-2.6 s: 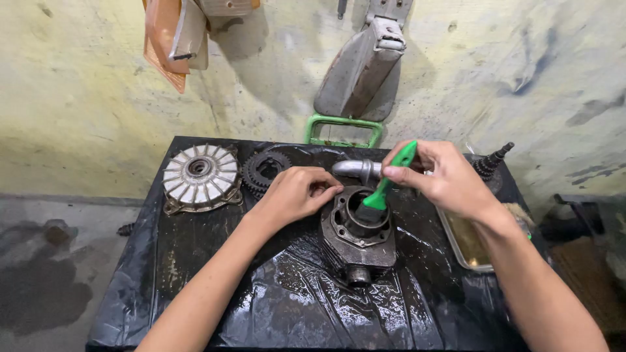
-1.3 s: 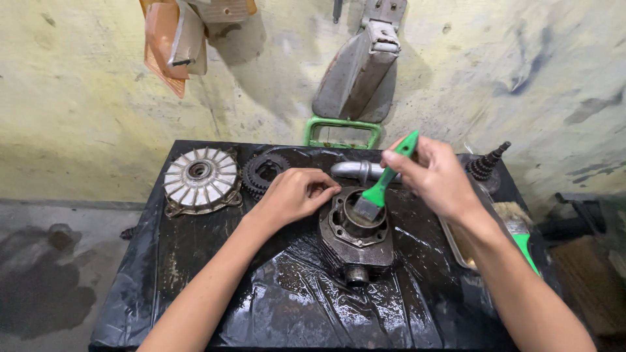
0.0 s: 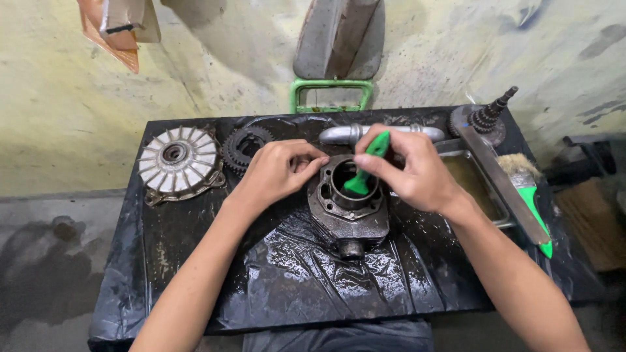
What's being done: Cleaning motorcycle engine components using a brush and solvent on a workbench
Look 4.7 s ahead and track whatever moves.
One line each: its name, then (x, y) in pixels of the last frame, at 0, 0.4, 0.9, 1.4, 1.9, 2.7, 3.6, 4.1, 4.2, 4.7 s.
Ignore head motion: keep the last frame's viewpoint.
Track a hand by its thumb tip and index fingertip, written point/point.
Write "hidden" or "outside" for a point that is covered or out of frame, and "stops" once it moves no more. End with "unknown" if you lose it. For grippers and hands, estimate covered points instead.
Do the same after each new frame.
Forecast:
green-handled paintbrush with wet bristles: (363, 176) (362, 177) (362, 175) (366, 172) (357, 180) (359, 177) (360, 179) (355, 186) (364, 175) (363, 179)
right hand: (353, 158)/(350, 160) (357, 156)/(355, 156) (360, 154)/(355, 148) (364, 152)/(358, 151) (352, 160)/(349, 160) (353, 161)/(350, 156) (357, 163)/(351, 162) (345, 173)/(345, 170) (362, 162)/(357, 159) (358, 165)/(353, 160)

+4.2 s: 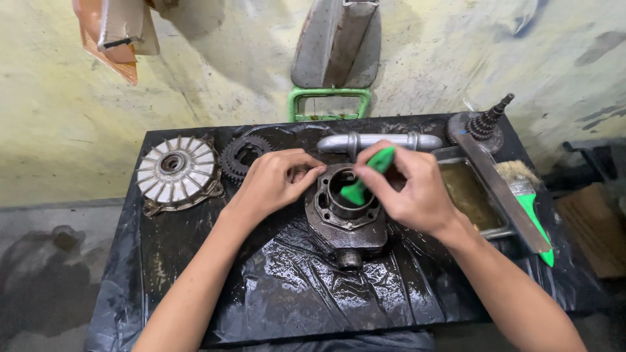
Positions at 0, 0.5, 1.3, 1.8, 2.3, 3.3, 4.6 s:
green-handled paintbrush with wet bristles: (360, 185) (358, 190) (411, 183) (362, 243) (360, 253) (389, 247) (390, 258)
right hand: (358, 172)/(353, 169) (353, 175)/(348, 170) (441, 160)/(442, 164) (376, 257)/(375, 247) (375, 276)/(368, 276) (412, 271)/(400, 270) (406, 288)/(397, 279)

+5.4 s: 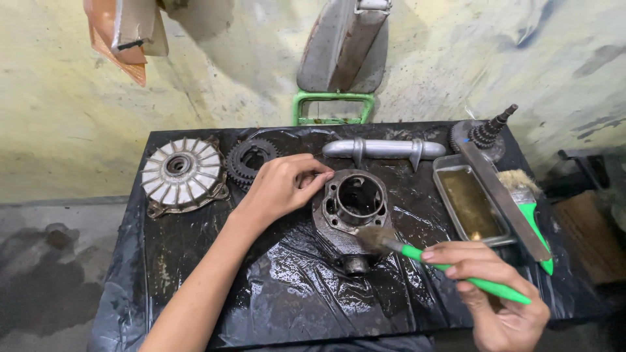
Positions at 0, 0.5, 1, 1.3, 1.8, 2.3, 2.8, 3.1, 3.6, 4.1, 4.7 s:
green-handled paintbrush with wet bristles: (434, 261) (408, 270) (423, 265) (443, 260) (416, 275) (457, 254) (416, 277) (417, 281) (457, 256) (458, 251) (452, 271)
right hand: (460, 284)/(450, 276) (430, 300)/(417, 291) (447, 291)/(437, 286) (469, 281)/(459, 275) (444, 304)/(430, 293) (480, 273)/(473, 265) (441, 305)/(432, 294) (445, 305)/(433, 296) (479, 273)/(474, 269) (491, 264)/(484, 258) (485, 285)/(474, 274)

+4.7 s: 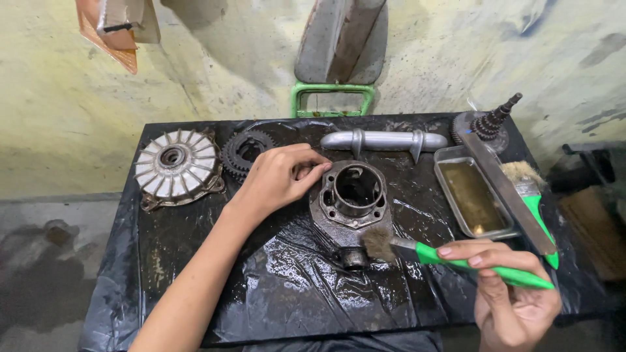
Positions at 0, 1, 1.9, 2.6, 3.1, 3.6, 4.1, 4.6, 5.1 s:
green-handled paintbrush with wet bristles: (452, 261) (452, 272) (447, 275) (447, 272) (446, 272) (443, 274) (442, 275) (450, 287) (432, 283)
right hand: (487, 274)/(475, 264) (486, 284)/(472, 275) (483, 289)/(473, 285) (475, 279)/(464, 277) (474, 282)/(462, 277) (467, 286)/(455, 283) (470, 287)/(460, 282) (487, 310)/(472, 295) (463, 309)/(452, 296)

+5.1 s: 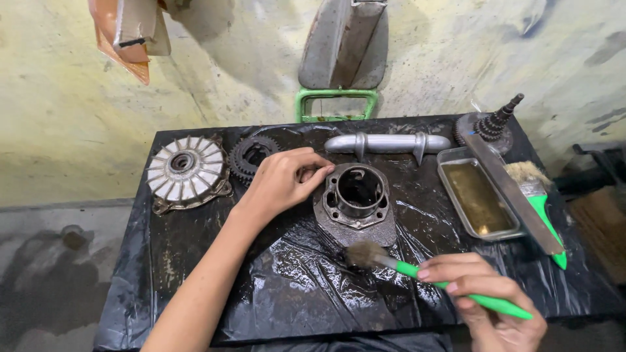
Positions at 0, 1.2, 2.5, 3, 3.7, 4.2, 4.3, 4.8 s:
green-handled paintbrush with wet bristles: (431, 280) (456, 265) (454, 263) (470, 251) (465, 237) (453, 244) (459, 254) (446, 230)
right hand: (462, 304)/(452, 292) (489, 266)/(491, 262) (485, 260)/(485, 257) (490, 250)/(499, 248) (492, 242)/(495, 242) (475, 259)/(473, 264) (480, 273)/(477, 274) (465, 241)/(462, 245)

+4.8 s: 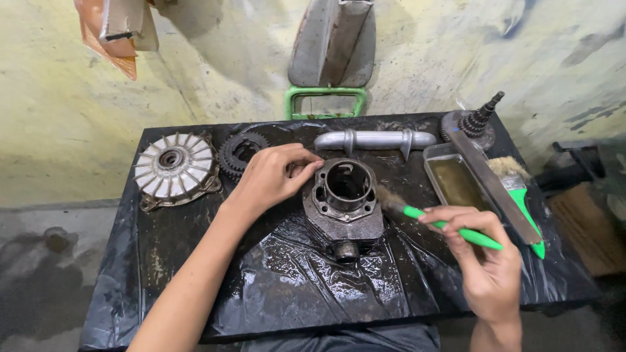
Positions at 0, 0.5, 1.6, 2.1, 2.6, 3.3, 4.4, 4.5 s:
green-handled paintbrush with wet bristles: (433, 221) (422, 206) (375, 280) (348, 291) (345, 289) (338, 267) (357, 244) (385, 256)
right hand: (451, 231)/(448, 234) (439, 214)/(437, 217) (390, 308)/(386, 295) (340, 317)/(347, 316) (347, 325)/(347, 327) (351, 294)/(337, 296) (371, 262)/(362, 261) (397, 268)/(393, 265)

